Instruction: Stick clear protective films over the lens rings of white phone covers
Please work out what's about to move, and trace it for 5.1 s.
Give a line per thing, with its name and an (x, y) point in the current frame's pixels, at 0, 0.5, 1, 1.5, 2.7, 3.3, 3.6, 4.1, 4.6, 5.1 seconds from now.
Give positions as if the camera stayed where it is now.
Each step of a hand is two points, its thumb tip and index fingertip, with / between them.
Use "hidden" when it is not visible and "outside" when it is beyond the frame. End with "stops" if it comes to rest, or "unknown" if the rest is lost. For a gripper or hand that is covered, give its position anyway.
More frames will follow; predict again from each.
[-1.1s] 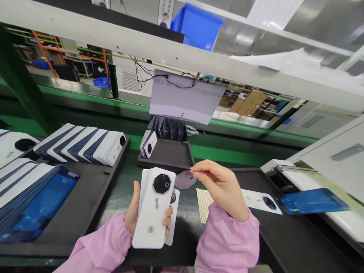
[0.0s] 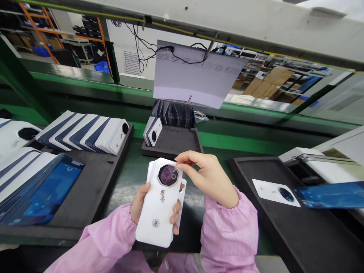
stack of white phone covers: (159, 202) (159, 203) (152, 177) (150, 200) (178, 188) (176, 188) (177, 187) (183, 193) stops
white phone cover: (160, 202) (160, 203) (166, 197) (173, 218) (170, 230) stops
white phone cover: hidden hidden hidden (151, 200) (180, 188) (177, 188) (177, 187) (183, 194) stops
clear lens film: (169, 174) (169, 175) (187, 161) (175, 185) hidden hidden hidden hidden hidden hidden
clear lens film: hidden hidden hidden hidden (188, 174) (183, 171) (218, 174) (208, 166) (204, 170) (191, 176)
left hand: (153, 184)/(183, 188) (152, 184)/(183, 190) (153, 196)/(180, 195) (143, 196)/(172, 184) (179, 205)/(179, 182) (176, 204)/(177, 181) (176, 202)/(178, 184) (181, 209)/(184, 188) stops
right hand: (181, 164)/(175, 166) (177, 165)/(170, 167) (191, 158)/(191, 155) (174, 173)/(175, 168) (191, 171)/(193, 166) (193, 179)/(193, 184) (234, 172)/(242, 172) (218, 167)/(226, 166) (215, 169)/(222, 167) (201, 173)/(204, 169)

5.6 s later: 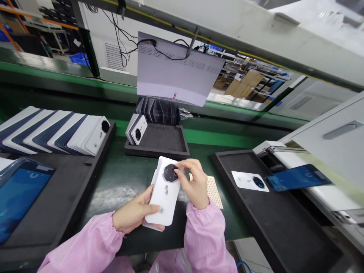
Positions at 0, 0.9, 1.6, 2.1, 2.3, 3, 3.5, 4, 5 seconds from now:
stack of white phone covers: (163, 192) (138, 168) (159, 179) (156, 176) (155, 178) (160, 185) (161, 187) (162, 188) (158, 180)
white phone cover: (164, 192) (173, 186) (158, 221) stops
white phone cover: hidden (137, 170) (162, 182) (160, 180) (158, 180) (161, 186) (163, 189) (163, 189) (213, 164)
clear lens film: (171, 173) (180, 168) hidden hidden hidden hidden hidden hidden hidden
clear lens film: hidden hidden (171, 171) (169, 163) (172, 164) (185, 169) (171, 173) (170, 173) (227, 165)
left hand: (163, 209)/(165, 186) (143, 181)/(140, 166) (156, 192)/(155, 174) (162, 185)/(155, 169) (157, 186)/(155, 172) (159, 197)/(160, 181) (161, 200)/(160, 180) (160, 201)/(160, 180) (153, 190)/(154, 178)
right hand: (178, 170)/(178, 163) (186, 163)/(188, 163) (176, 165)/(177, 166) (173, 166)/(173, 171) (171, 185)/(173, 184) (195, 166)/(200, 163) (182, 171)/(182, 167) (179, 171)/(178, 166) (223, 162)/(219, 161)

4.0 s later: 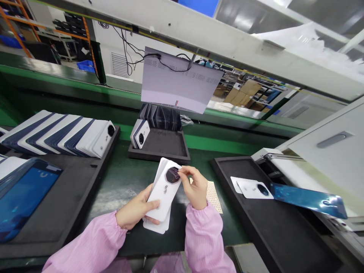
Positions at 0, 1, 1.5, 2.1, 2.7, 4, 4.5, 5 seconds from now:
stack of white phone covers: (164, 190) (161, 182) (149, 170) (166, 180) (159, 176) (165, 181) (165, 180) (160, 174)
white phone cover: (166, 190) (213, 168) (157, 213) (159, 218) stops
white phone cover: hidden (163, 182) (151, 171) (170, 183) (162, 177) (169, 182) (168, 181) (173, 184)
clear lens film: (173, 175) (227, 170) (166, 185) hidden hidden hidden hidden hidden
clear lens film: hidden hidden hidden (181, 173) (176, 192) (179, 169) (178, 168) (188, 166)
left hand: (164, 201)/(163, 183) (157, 191)/(157, 180) (149, 183)/(146, 168) (160, 195)/(160, 178) (156, 189)/(155, 175) (160, 193)/(159, 176) (160, 193)/(159, 177) (160, 192)/(158, 180)
right hand: (181, 173)/(180, 169) (223, 166)/(219, 166) (169, 175)/(172, 169) (186, 168)/(188, 167) (184, 183)/(187, 185) (190, 170)/(193, 166) (183, 169)/(186, 163) (198, 165)/(198, 163)

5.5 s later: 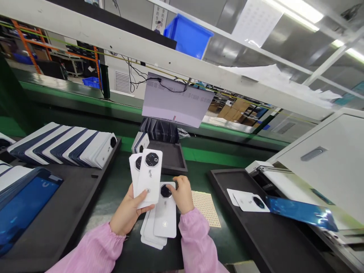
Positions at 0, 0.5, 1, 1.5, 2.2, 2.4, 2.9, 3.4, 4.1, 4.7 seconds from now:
stack of white phone covers: (146, 178) (164, 190) (159, 187) (162, 186) (163, 187) (164, 188) (165, 189) (168, 196) (168, 201) (168, 199)
white phone cover: (166, 210) (174, 220) stops
clear lens film: hidden (179, 182) (171, 199) (187, 183) (185, 183) (185, 184) (185, 183) (185, 195) stops
left hand: (148, 188)/(145, 179) (159, 203)/(159, 189) (157, 196)/(155, 185) (158, 197)/(157, 187) (159, 198)/(158, 187) (159, 198)/(158, 188) (160, 199)/(158, 188) (164, 207)/(164, 197) (165, 213)/(164, 205) (166, 212)/(166, 203)
right hand: (171, 182)/(174, 180) (186, 178)/(187, 178) (179, 188)/(177, 192) (197, 181)/(202, 179) (195, 181)/(201, 180) (195, 181)/(200, 180) (195, 181)/(200, 179) (194, 186)/(199, 181) stops

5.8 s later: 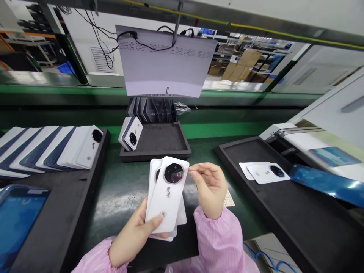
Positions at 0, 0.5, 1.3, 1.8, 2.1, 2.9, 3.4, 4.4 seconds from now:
stack of white phone covers: (167, 194) (166, 194) (169, 198) (169, 205) (170, 205) (170, 205) (168, 205) (168, 202)
clear lens film: (176, 174) (175, 174) (186, 182) (188, 191) (187, 192) (187, 190) (191, 188) (199, 161)
left hand: (165, 212)/(162, 190) (165, 212)/(164, 194) (165, 218)/(165, 199) (164, 227)/(167, 205) (164, 227)/(165, 203) (164, 227)/(167, 204) (164, 226)/(168, 206) (167, 218)/(163, 197)
right hand: (193, 173)/(200, 166) (190, 174)/(195, 167) (199, 176)/(208, 168) (201, 178)/(209, 168) (201, 178)/(209, 168) (199, 178)/(207, 168) (201, 174)/(207, 160) (193, 167)/(212, 155)

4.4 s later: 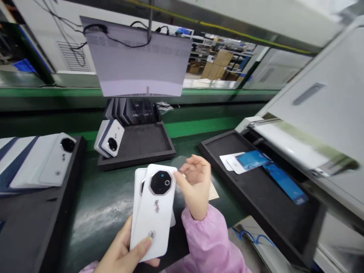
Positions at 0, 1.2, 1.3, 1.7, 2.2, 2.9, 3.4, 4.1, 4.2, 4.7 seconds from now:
stack of white phone covers: (152, 212) (133, 201) (135, 202) (136, 202) (136, 202) (137, 203) (136, 205) (138, 205) (139, 206) (141, 207)
clear lens film: (179, 165) (154, 155) (153, 155) (155, 158) (155, 158) (156, 160) (155, 163) (158, 163) (160, 164) (162, 164)
left hand: (151, 232)/(147, 207) (136, 225)/(134, 193) (136, 225)/(136, 195) (136, 225)/(137, 198) (136, 226)/(139, 199) (136, 226)/(139, 200) (136, 230)/(139, 202) (139, 231)/(141, 202) (140, 230)/(142, 203) (139, 234)/(142, 203)
right hand: (175, 171)/(192, 157) (187, 168)/(186, 166) (187, 169)/(186, 166) (186, 168)/(185, 166) (187, 169)/(187, 166) (193, 171)/(191, 174) (186, 169)/(185, 165) (193, 174)/(192, 178) (194, 174)/(193, 179) (184, 177)/(186, 181)

